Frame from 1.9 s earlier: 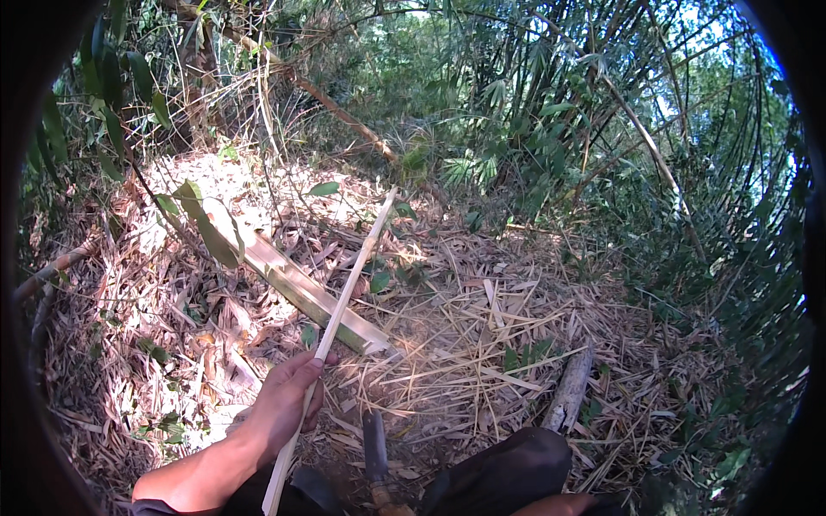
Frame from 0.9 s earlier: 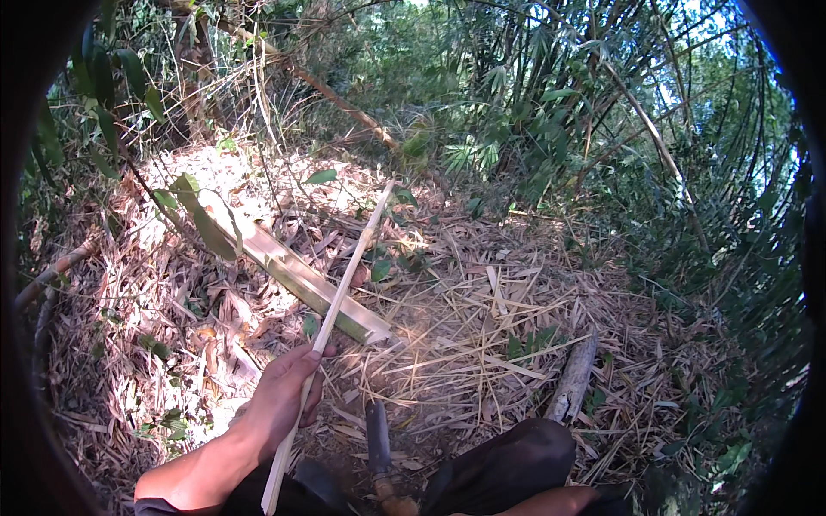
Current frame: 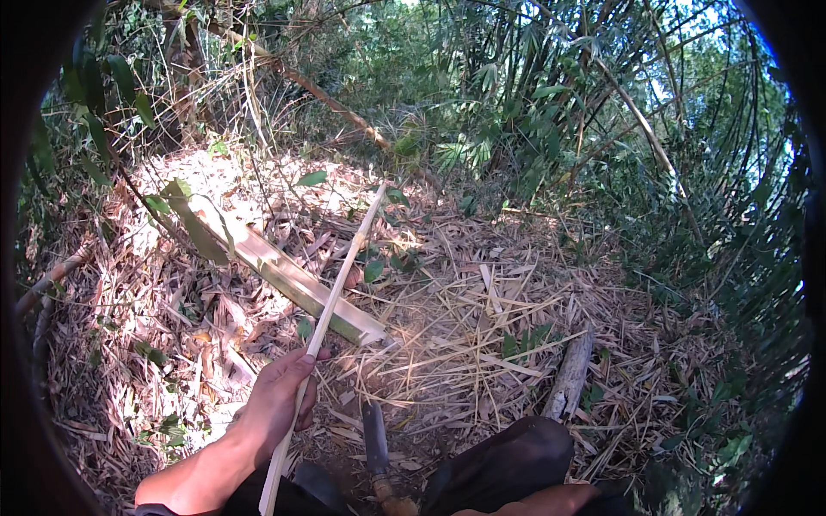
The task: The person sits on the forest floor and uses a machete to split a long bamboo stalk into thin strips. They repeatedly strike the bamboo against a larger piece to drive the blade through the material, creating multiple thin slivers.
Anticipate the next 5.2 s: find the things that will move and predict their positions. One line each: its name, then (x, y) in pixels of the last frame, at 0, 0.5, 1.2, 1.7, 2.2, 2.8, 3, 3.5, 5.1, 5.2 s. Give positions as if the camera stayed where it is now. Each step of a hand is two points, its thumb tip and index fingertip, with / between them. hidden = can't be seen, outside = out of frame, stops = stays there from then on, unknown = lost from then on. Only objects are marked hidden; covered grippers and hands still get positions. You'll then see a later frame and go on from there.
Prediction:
thin pale bamboo strip: (329, 310) (329, 310) (328, 314) (326, 314) (325, 313) hidden hidden hidden (352, 307) (356, 305)
machete with holes in blade: (377, 451) (377, 451) (377, 451) (377, 451) (377, 451) (377, 451) (377, 451) (377, 451) (537, 255) (533, 276)

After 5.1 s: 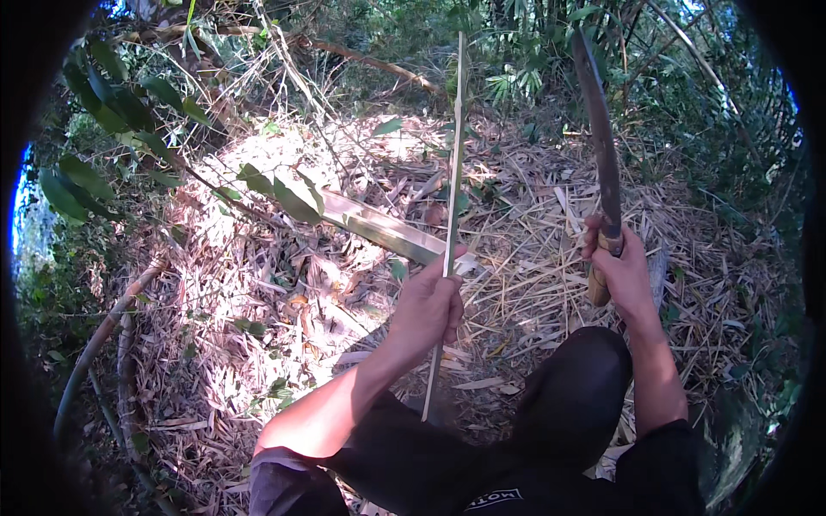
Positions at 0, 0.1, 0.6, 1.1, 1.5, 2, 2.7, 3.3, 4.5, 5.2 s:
thin pale bamboo strip: (453, 232) (454, 231) (526, 258) (551, 263) (558, 264) (537, 266) (501, 324) (483, 370) (408, 337) (546, 243)
machete with holes in blade: (607, 168) (606, 188) (504, 332) (508, 357) (509, 369) (509, 368) (515, 347) (520, 330) (571, 290) (519, 328)
left hand: (458, 280)/(464, 253) (458, 283)/(461, 254) (507, 337)/(503, 327) (539, 348)/(535, 324) (530, 365)/(529, 338) (505, 383)/(503, 373) (466, 463)/(464, 451) (444, 492)/(447, 493) (412, 470)/(410, 467) (514, 331)/(517, 313)
right hand: (592, 253)/(589, 236) (593, 265)/(595, 257) (556, 341)/(562, 316) (565, 357)/(573, 328) (568, 357)/(574, 330) (564, 359)/(574, 327) (562, 351)/(576, 324) (564, 343)/(580, 323) (578, 326)/(584, 325) (575, 339)/(584, 321)

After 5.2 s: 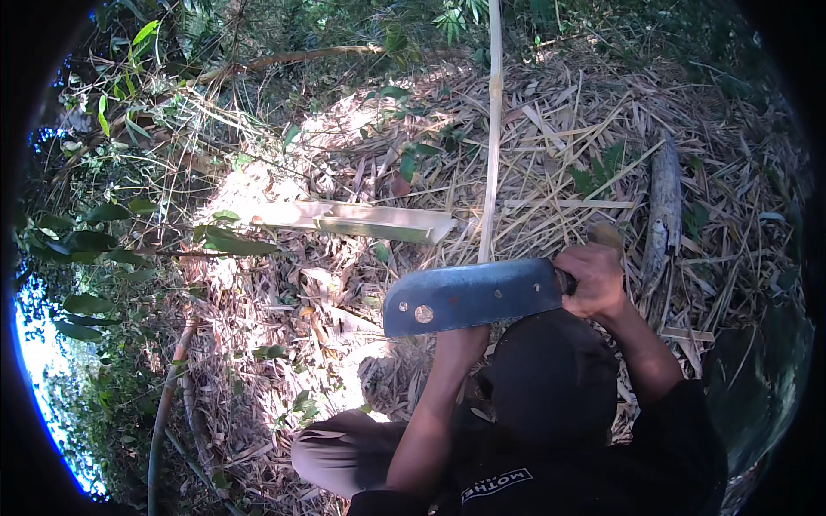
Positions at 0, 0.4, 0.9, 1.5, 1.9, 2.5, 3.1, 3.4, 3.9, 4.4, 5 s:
thin pale bamboo strip: (492, 187) (508, 197) (488, 192) (508, 190) (500, 196) (517, 259) (511, 204) (496, 213) (484, 254) (489, 274) (489, 283)
machete with holes in blade: (493, 293) (506, 293) (489, 295) (499, 291) (495, 307) (515, 293) (502, 305) (496, 320) (503, 319) (506, 287) (507, 282)
left hand: (480, 303)/(479, 280) (490, 351)/(484, 330) (482, 307)/(482, 299) (495, 313)/(495, 297) (490, 304)/(492, 294) (486, 414)/(477, 391) (488, 326)/(488, 312) (479, 351)/(478, 336) (478, 401)/(461, 374) (462, 421)/(457, 406) (482, 357)/(492, 354)
right hand: (560, 294)/(565, 270) (570, 291)/(581, 269) (562, 297)/(566, 270) (567, 293)/(573, 268) (565, 296)/(566, 270) (569, 297)/(586, 280) (566, 291)/(570, 268) (555, 293)/(569, 270) (554, 292)/(574, 267) (569, 283)/(583, 263) (565, 291)/(574, 268)

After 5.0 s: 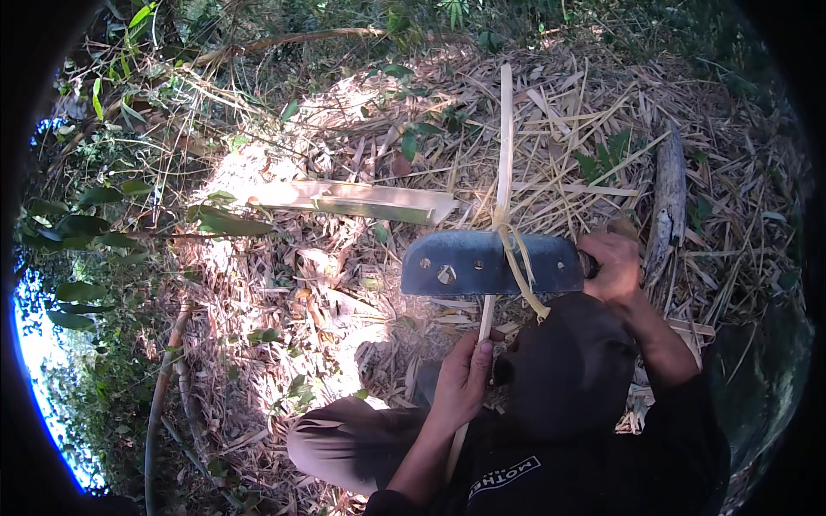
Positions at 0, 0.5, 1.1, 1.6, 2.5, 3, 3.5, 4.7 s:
thin pale bamboo strip: (494, 264) (514, 252) (503, 285) (452, 388) (505, 283) (480, 363) (470, 397) (468, 228)
machete with holes in blade: (512, 264) (501, 278) (497, 295) (576, 225) (505, 276) (508, 288) (511, 299) (423, 169)
left hand: (487, 342)/(496, 339) (506, 325)/(502, 319) (493, 371)/(491, 372) (448, 453)/(446, 462) (494, 354)/(491, 357) (475, 432)/(468, 440) (464, 473)/(456, 465) (472, 320)/(473, 338)
right hand: (571, 275)/(581, 252) (575, 277)/(581, 249) (565, 280)/(572, 253) (594, 274)/(609, 265) (574, 280)/(583, 255) (572, 274)/(584, 254) (573, 278)/(585, 250) (493, 163)/(527, 151)

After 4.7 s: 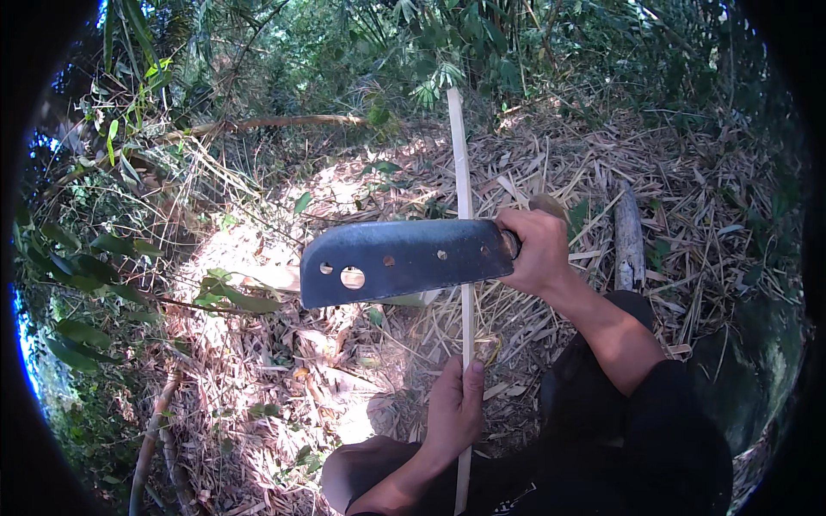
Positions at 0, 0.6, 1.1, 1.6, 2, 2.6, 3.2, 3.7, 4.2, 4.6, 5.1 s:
thin pale bamboo strip: (467, 297) (466, 299) (465, 290) (468, 307) (467, 308) (472, 306) (504, 316) (458, 349) (434, 353) (429, 356) (435, 364)
machete with holes in blade: (432, 254) (454, 265) (451, 302) (453, 282) (464, 261) (549, 129) (544, 135) (426, 237) (413, 356) (418, 351) (419, 299)
left hand: (478, 363)/(478, 380) (482, 380)/(468, 394) (476, 367)/(469, 380) (480, 379)/(466, 388) (482, 382)/(468, 390) (484, 386)/(473, 395) (512, 394)/(498, 398) (455, 340)/(476, 339) (443, 362)/(432, 344) (438, 355)/(431, 347) (441, 357)/(442, 353)
right hand: (483, 247)/(506, 235) (498, 237)/(518, 224) (501, 258)/(514, 243) (502, 253)/(513, 236) (510, 224)/(524, 213) (529, 187)/(529, 202) (511, 203)/(522, 209) (467, 269)/(483, 267) (456, 328)/(467, 296) (457, 320)/(471, 293) (466, 300)/(476, 274)

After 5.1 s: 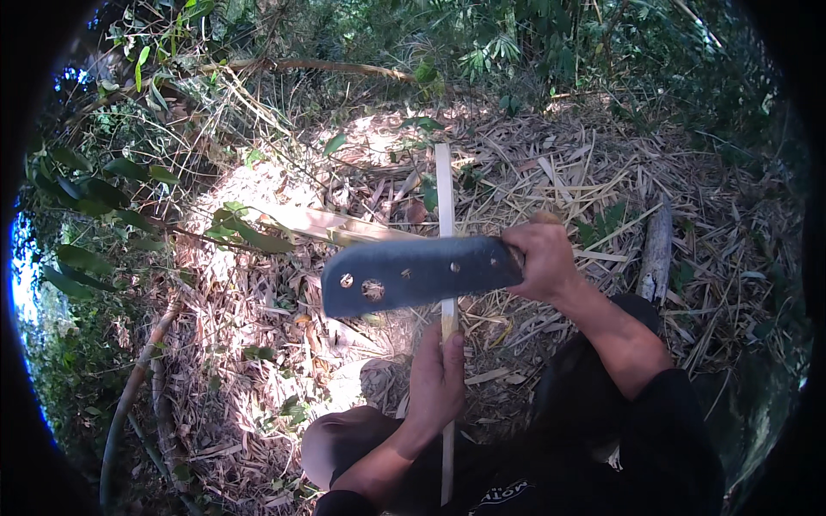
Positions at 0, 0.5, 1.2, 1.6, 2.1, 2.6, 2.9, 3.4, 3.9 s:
machete with holes in blade: (445, 268) (431, 341) (439, 232) (443, 220) (428, 283) (440, 220) (441, 207) (434, 204) (444, 213)
left hand: (457, 336)/(458, 331) (448, 345)/(444, 338) (454, 338)/(457, 346) (455, 334)/(458, 346) (447, 324)/(448, 342) (455, 329)/(453, 347) (454, 331)/(452, 349) (449, 326)/(450, 349) (433, 316)/(444, 346)
right hand: (494, 280)/(511, 255) (485, 301)/(489, 278) (490, 252)/(501, 234) (489, 233)/(503, 220) (483, 261)/(491, 240) (493, 237)/(500, 220) (494, 234)/(496, 213) (490, 225)/(496, 208) (497, 226)/(506, 212)

